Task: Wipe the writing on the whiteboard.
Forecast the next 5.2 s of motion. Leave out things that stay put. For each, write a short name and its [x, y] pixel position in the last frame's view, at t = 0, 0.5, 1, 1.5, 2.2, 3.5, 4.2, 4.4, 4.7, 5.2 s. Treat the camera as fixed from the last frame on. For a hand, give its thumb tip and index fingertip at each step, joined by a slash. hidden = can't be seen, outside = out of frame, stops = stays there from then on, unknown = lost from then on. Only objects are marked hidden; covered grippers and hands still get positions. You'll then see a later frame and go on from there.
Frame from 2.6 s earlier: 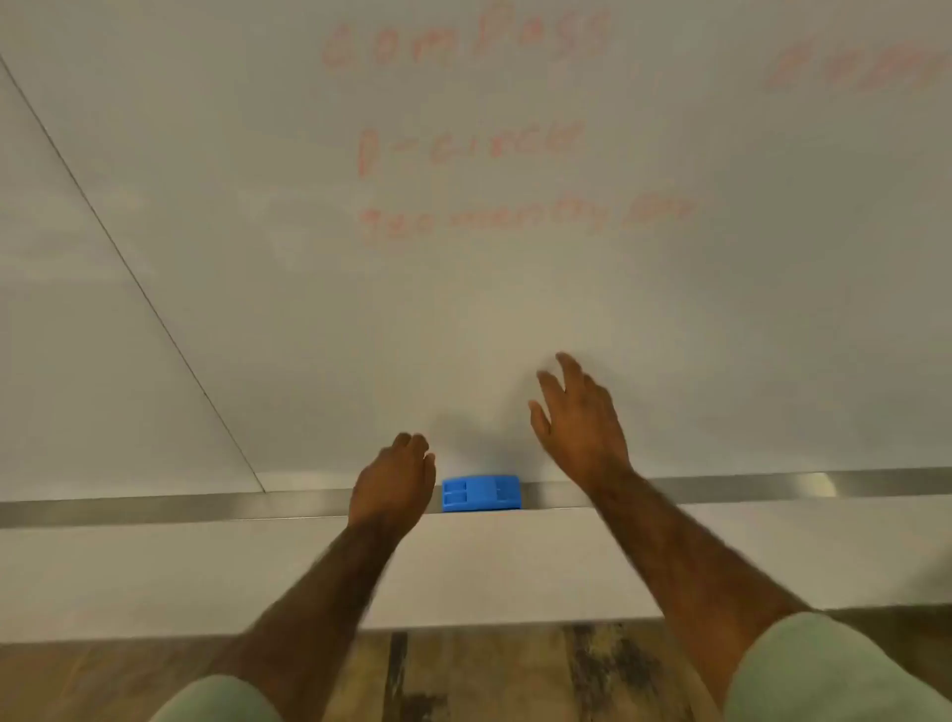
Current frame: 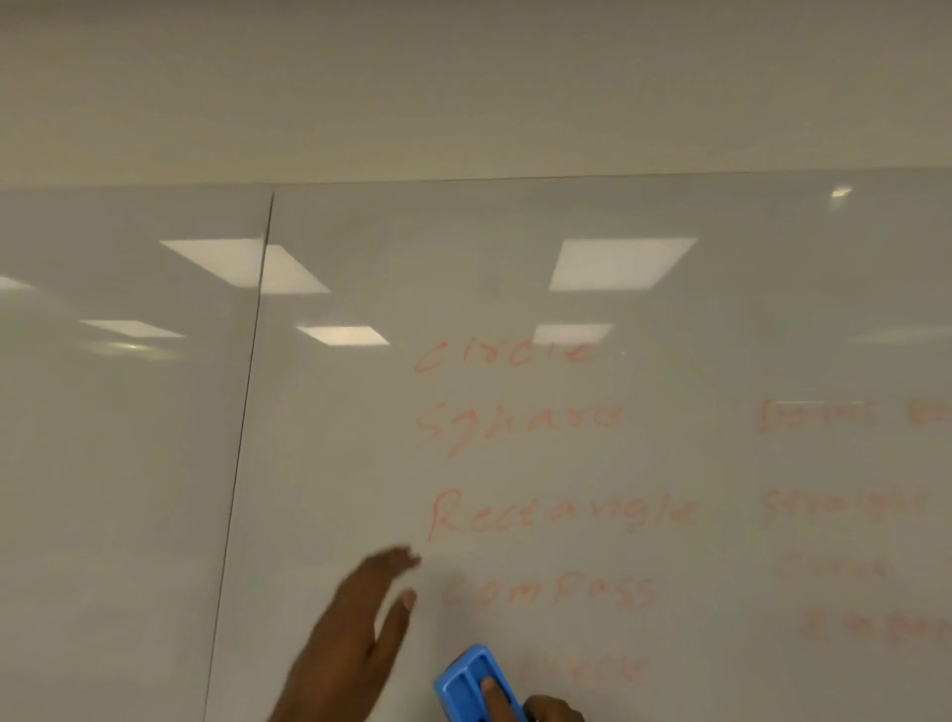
blue whiteboard eraser: hidden [590, 388] [415, 344] [447, 346] [470, 380] [578, 377] [460, 489] [429, 573] [438, 524] [448, 516]

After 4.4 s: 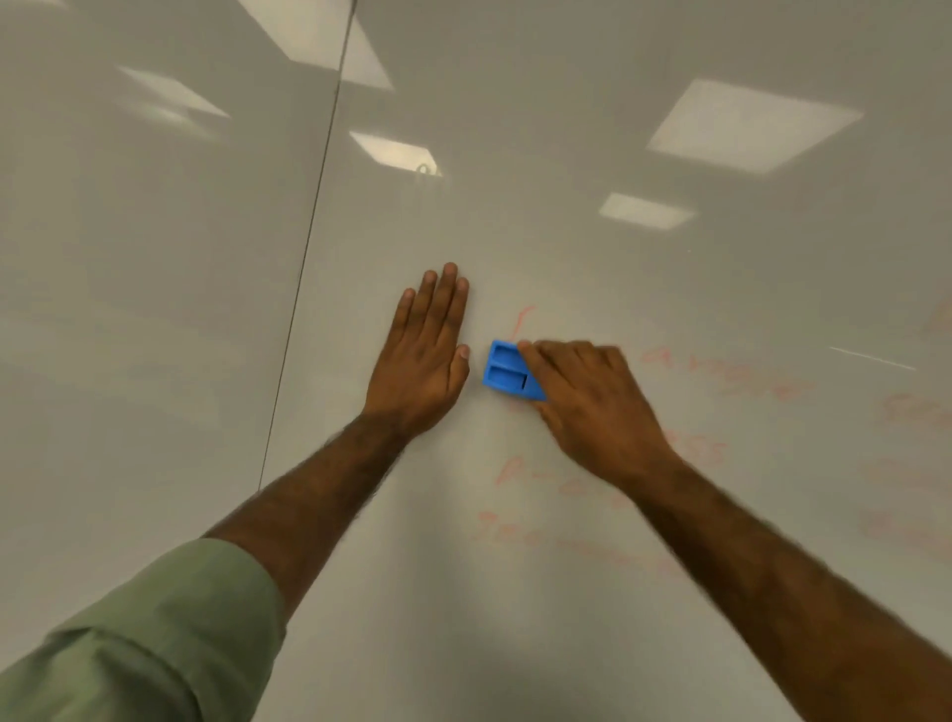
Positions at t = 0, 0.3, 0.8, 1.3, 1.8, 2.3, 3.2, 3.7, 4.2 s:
blue whiteboard eraser: [519, 374] [536, 327] [546, 319] [479, 528] [489, 584] [568, 433] [596, 540] [606, 411] [641, 338]
left hand: [454, 344]/[454, 279] [454, 349]/[454, 286] [453, 348]/[451, 287] [450, 356]/[448, 293] [457, 387]/[451, 325] [460, 388]/[454, 327] [539, 401]/[539, 338] stops
right hand: [548, 394]/[536, 338] [557, 355]/[556, 296] [563, 349]/[571, 289] [514, 537]/[490, 497] [525, 595]/[502, 556] [587, 459]/[588, 404] [627, 560]/[608, 516] [630, 433]/[624, 379] [644, 362]/[636, 315]

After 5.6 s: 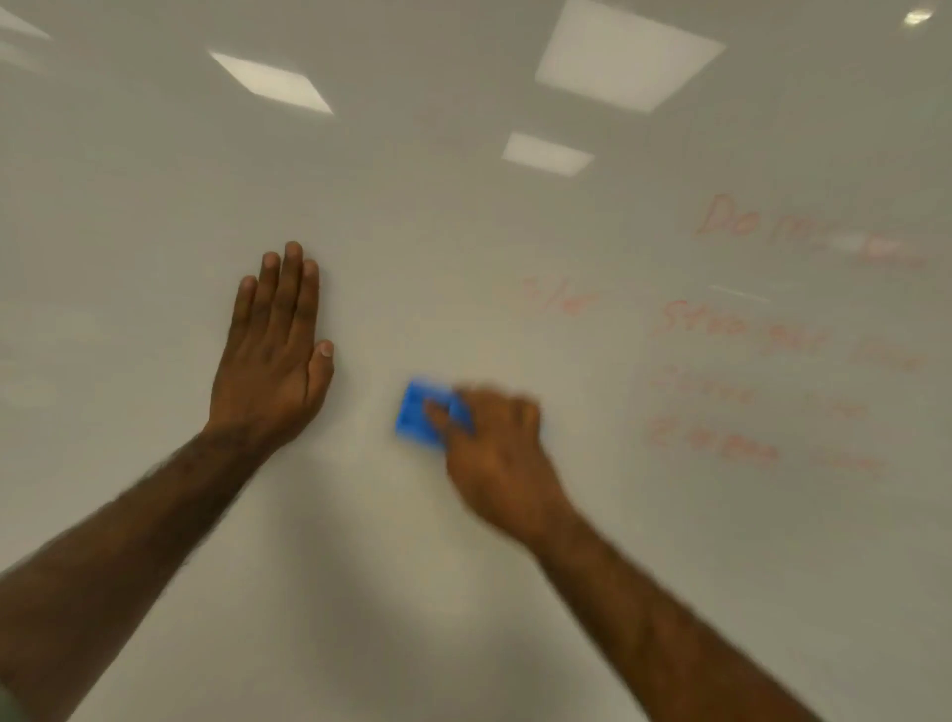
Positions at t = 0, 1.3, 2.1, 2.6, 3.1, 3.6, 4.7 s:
blue whiteboard eraser: [437, 417] [488, 272] [497, 492] [542, 377] [573, 530] [526, 413] [549, 232]
left hand: [317, 337]/[299, 260] [413, 360]/[405, 290] [412, 365]/[404, 292] [413, 364]/[406, 293] [411, 366]/[405, 294] [413, 366]/[405, 297] [462, 324]/[456, 258]
right hand: [456, 434]/[440, 399] [498, 304]/[489, 249] [512, 519]/[507, 478] [542, 411]/[552, 361] [554, 552]/[585, 516] [514, 446]/[537, 401] [541, 270]/[564, 213]

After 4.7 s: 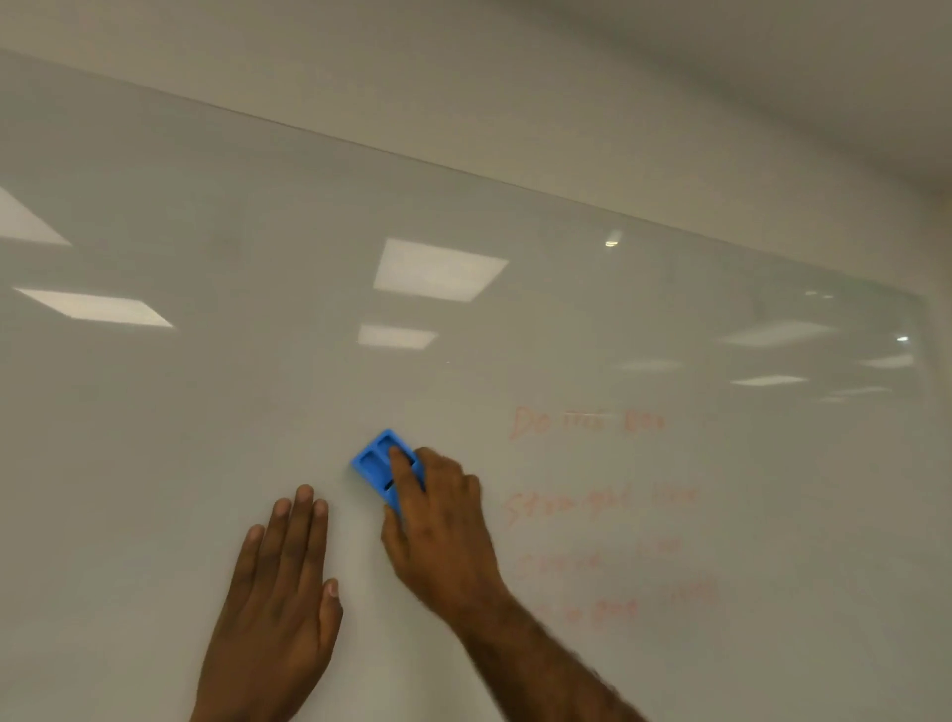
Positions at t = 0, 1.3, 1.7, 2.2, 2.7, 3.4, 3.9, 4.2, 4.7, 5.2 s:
blue whiteboard eraser: [391, 472] [539, 381] [530, 583] [548, 677] [551, 483] [594, 484] [591, 446] [578, 517] [581, 467] [614, 462]
left hand: [320, 583]/[307, 512] [413, 542]/[393, 478] [414, 545]/[394, 480] [413, 546]/[394, 481] [431, 550]/[412, 484] [494, 550]/[479, 485] [494, 547]/[479, 485] [493, 548]/[478, 486] [496, 548]/[477, 485] [508, 549]/[487, 488]
right hand: [390, 507]/[400, 453] [556, 405]/[538, 364] [565, 580]/[524, 561] [581, 678]/[540, 658] [571, 505]/[550, 467] [614, 509]/[595, 470] [607, 472]/[593, 432] [593, 531]/[578, 494] [602, 493]/[586, 450] [631, 484]/[616, 444]

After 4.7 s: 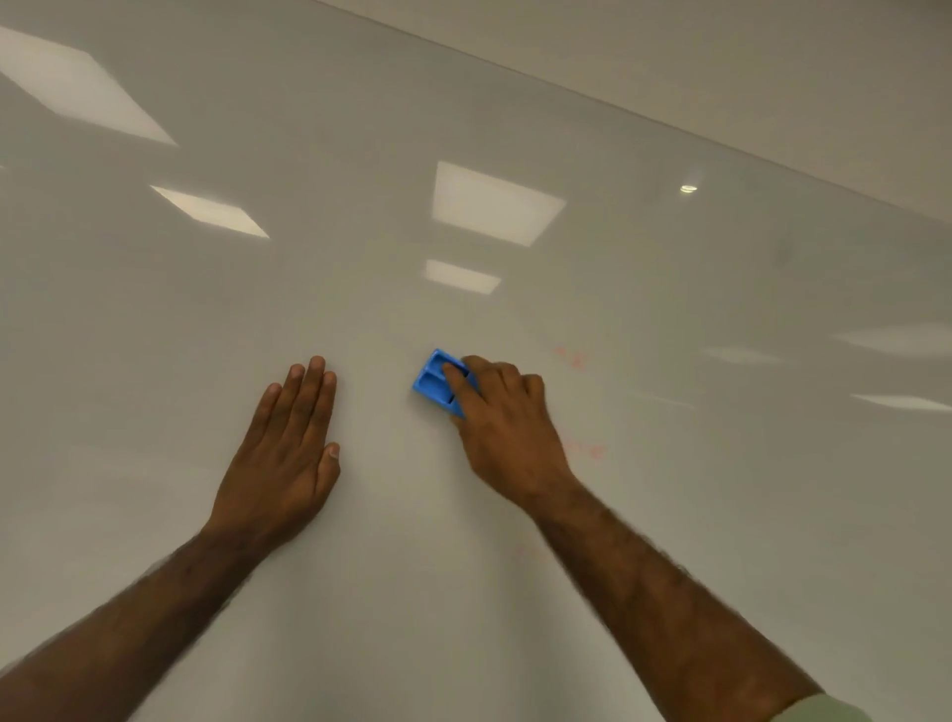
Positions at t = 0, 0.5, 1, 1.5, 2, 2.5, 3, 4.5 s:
blue whiteboard eraser: [449, 384] [495, 389] [523, 420] [490, 596] [564, 430] [620, 430] [526, 442] [384, 265]
left hand: [327, 441]/[322, 373] [339, 444]/[332, 378] [386, 467]/[385, 401] [387, 469]/[385, 403] [386, 467]/[385, 402] [388, 469]/[385, 402] [381, 469]/[384, 406] [146, 435]/[150, 368]
right hand: [472, 418]/[458, 366] [513, 419]/[501, 369] [547, 447]/[529, 401] [528, 608]/[493, 573] [576, 461]/[567, 413] [619, 457]/[624, 411] [544, 463]/[535, 423] [381, 294]/[373, 245]

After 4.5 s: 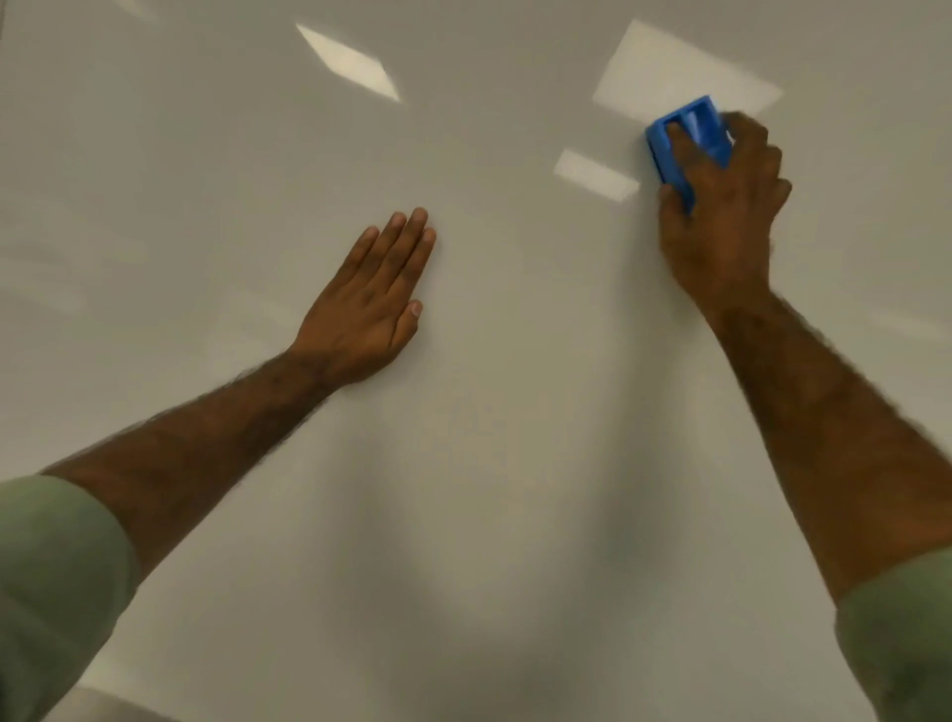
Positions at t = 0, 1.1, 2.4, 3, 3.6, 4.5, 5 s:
blue whiteboard eraser: [693, 152] [412, 463] [333, 385] [354, 224] [371, 75] [263, 218] [372, 146]
left hand: [411, 298]/[421, 231] [381, 294]/[395, 228] [283, 225]/[300, 162] [222, 207]/[236, 146] [202, 201]/[225, 143] [169, 196]/[194, 147] [212, 245]/[220, 182]
right hand: [677, 187]/[687, 124] [405, 481]/[380, 464] [323, 400]/[302, 376] [359, 253]/[335, 209] [372, 121]/[352, 58] [271, 248]/[223, 199] [381, 192]/[354, 133]

